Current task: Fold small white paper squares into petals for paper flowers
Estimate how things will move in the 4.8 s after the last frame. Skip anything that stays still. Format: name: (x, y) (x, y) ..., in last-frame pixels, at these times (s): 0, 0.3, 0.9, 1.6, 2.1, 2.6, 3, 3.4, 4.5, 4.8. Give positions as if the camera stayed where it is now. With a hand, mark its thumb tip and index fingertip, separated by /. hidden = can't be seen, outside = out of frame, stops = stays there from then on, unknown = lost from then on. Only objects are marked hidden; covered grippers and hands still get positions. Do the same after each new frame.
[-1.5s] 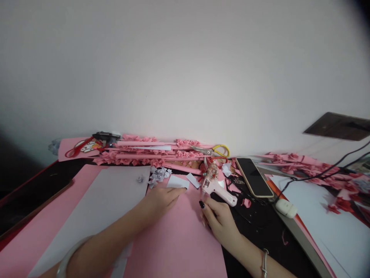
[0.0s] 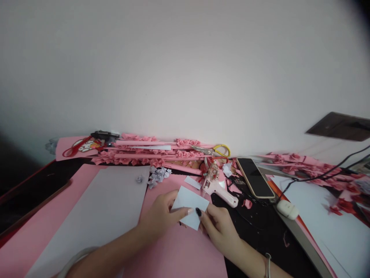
white paper square: (191, 205) (191, 206) (189, 209) (191, 204) (192, 206) (192, 209) (194, 210) (192, 206) (178, 176) (187, 183)
thin stack of white paper squares: (191, 205) (191, 206) (189, 209) (191, 204) (192, 206) (195, 208) (197, 209) (200, 205) (180, 186) (180, 186)
left hand: (191, 208)/(190, 207) (175, 183)/(175, 199) (175, 182)/(175, 198) (187, 202)/(190, 194) (193, 233)/(190, 214) (197, 236)/(191, 229) (195, 234)/(191, 229) (187, 209)/(183, 220) (172, 181)/(172, 190) (180, 188)/(179, 196)
right hand: (199, 211)/(201, 225) (201, 207)/(205, 223) (199, 210)/(205, 227) (204, 205)/(206, 217) (200, 211)/(201, 225) (192, 228)/(197, 235) (194, 232)/(197, 236) (204, 208)/(209, 222) (205, 205)/(199, 207) (205, 200)/(207, 216)

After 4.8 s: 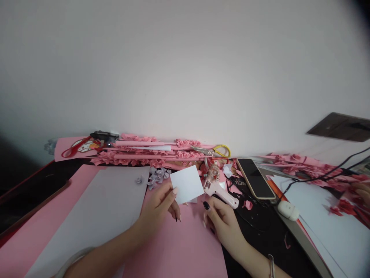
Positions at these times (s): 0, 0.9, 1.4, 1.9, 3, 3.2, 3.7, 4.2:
white paper square: (187, 185) (196, 201) (192, 199) stops
left hand: (180, 189)/(179, 198) (193, 209)/(197, 202) (193, 209)/(199, 200) (191, 208)/(199, 195) (190, 206)/(199, 199) (191, 207)/(199, 200) (192, 207)/(201, 197) (192, 206)/(201, 195)
right hand: (205, 202)/(208, 218) (208, 202)/(199, 191) (210, 207)/(195, 191) (205, 211)/(188, 195) (201, 218)/(186, 197) (201, 219)/(186, 197) (203, 218)/(187, 198) (205, 222)/(189, 213)

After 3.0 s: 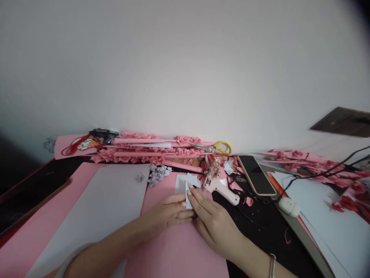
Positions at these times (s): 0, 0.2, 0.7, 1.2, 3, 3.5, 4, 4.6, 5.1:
white paper square: (190, 196) (190, 196) (191, 196) (191, 195) (190, 188) (190, 188) (192, 192) (196, 205) (197, 205)
left hand: (191, 204)/(199, 196) (191, 205)/(200, 197) (193, 204)/(202, 194) (192, 203)/(201, 192) (188, 191)/(194, 183) (187, 192)/(193, 183) (192, 199)/(199, 195) (195, 210)/(201, 195) (196, 217)/(196, 222)
right hand: (202, 215)/(186, 195) (201, 215)/(186, 194) (203, 215)/(188, 195) (206, 219)/(189, 210) unknown

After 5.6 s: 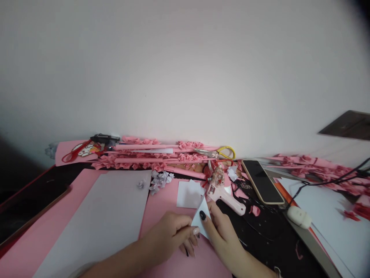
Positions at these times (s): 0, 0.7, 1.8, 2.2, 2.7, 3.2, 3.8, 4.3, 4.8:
white paper square: (201, 220) (202, 225) (201, 228) (201, 237) (200, 242) (192, 212) (191, 210) (193, 209) (195, 210)
left hand: (199, 229)/(196, 245) (198, 231)/(195, 246) (196, 232)/(190, 251) (197, 240)/(187, 257) (197, 244)/(185, 259) (191, 217)/(183, 233) (193, 217)/(186, 225) (190, 210)/(187, 218) (188, 213)/(189, 225)
right hand: (202, 214)/(202, 221) (202, 213)/(205, 228) (198, 227)/(196, 236) (201, 216)/(204, 228) (207, 203)/(212, 226) (194, 231)/(200, 215) (193, 227)/(198, 215) (201, 213)/(198, 208) (200, 209)/(198, 214)

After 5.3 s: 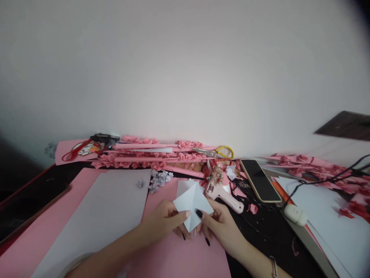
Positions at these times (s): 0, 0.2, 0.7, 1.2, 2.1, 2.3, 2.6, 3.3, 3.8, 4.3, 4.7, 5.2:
white paper square: (193, 205) (194, 208) (193, 210) (194, 207) (193, 206) (193, 206) (193, 206) (193, 206) (193, 206) (196, 218) (197, 219) (199, 211)
left hand: (193, 213)/(194, 226) (194, 216)/(194, 233) (195, 218)/(198, 224) (194, 218)/(198, 210) (192, 216)/(197, 211) (193, 217)/(198, 211) (193, 217)/(199, 209) (193, 217)/(199, 206) (193, 217)/(199, 207) (191, 228)/(197, 205) (190, 228)/(192, 201) (192, 211)/(196, 212)
right hand: (197, 213)/(194, 216) (199, 210)/(198, 222) (203, 210)/(191, 197) (208, 212)/(193, 199) (208, 213)/(190, 203) (208, 214)/(190, 203) (207, 214)/(190, 203) (208, 213)/(190, 203) (208, 217)/(190, 203) (198, 213)/(200, 212) (195, 213)/(205, 225) (202, 204)/(203, 219)

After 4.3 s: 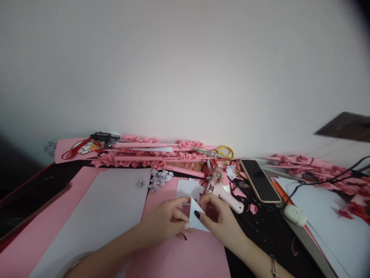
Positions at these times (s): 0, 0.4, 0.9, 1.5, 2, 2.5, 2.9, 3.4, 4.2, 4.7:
white paper square: (196, 217) (197, 218) (199, 210) (197, 215) (198, 215) (197, 218) (194, 210) (191, 203) (199, 230) (199, 236)
left hand: (191, 227)/(197, 204) (190, 227)/(192, 200) (192, 210)/(196, 211) (194, 225)/(198, 233) (193, 223)/(198, 232) (191, 218)/(186, 238) (188, 208)/(183, 227) (186, 201)/(181, 219) (195, 221)/(184, 240) (196, 230)/(182, 248)
right hand: (198, 213)/(200, 211) (195, 213)/(205, 225) (202, 203)/(203, 218) (199, 207)/(203, 223) (198, 210)/(203, 226) (198, 212)/(203, 230) (197, 211)/(198, 230) (196, 209)/(202, 232) (197, 210)/(200, 235) (202, 207)/(205, 226)

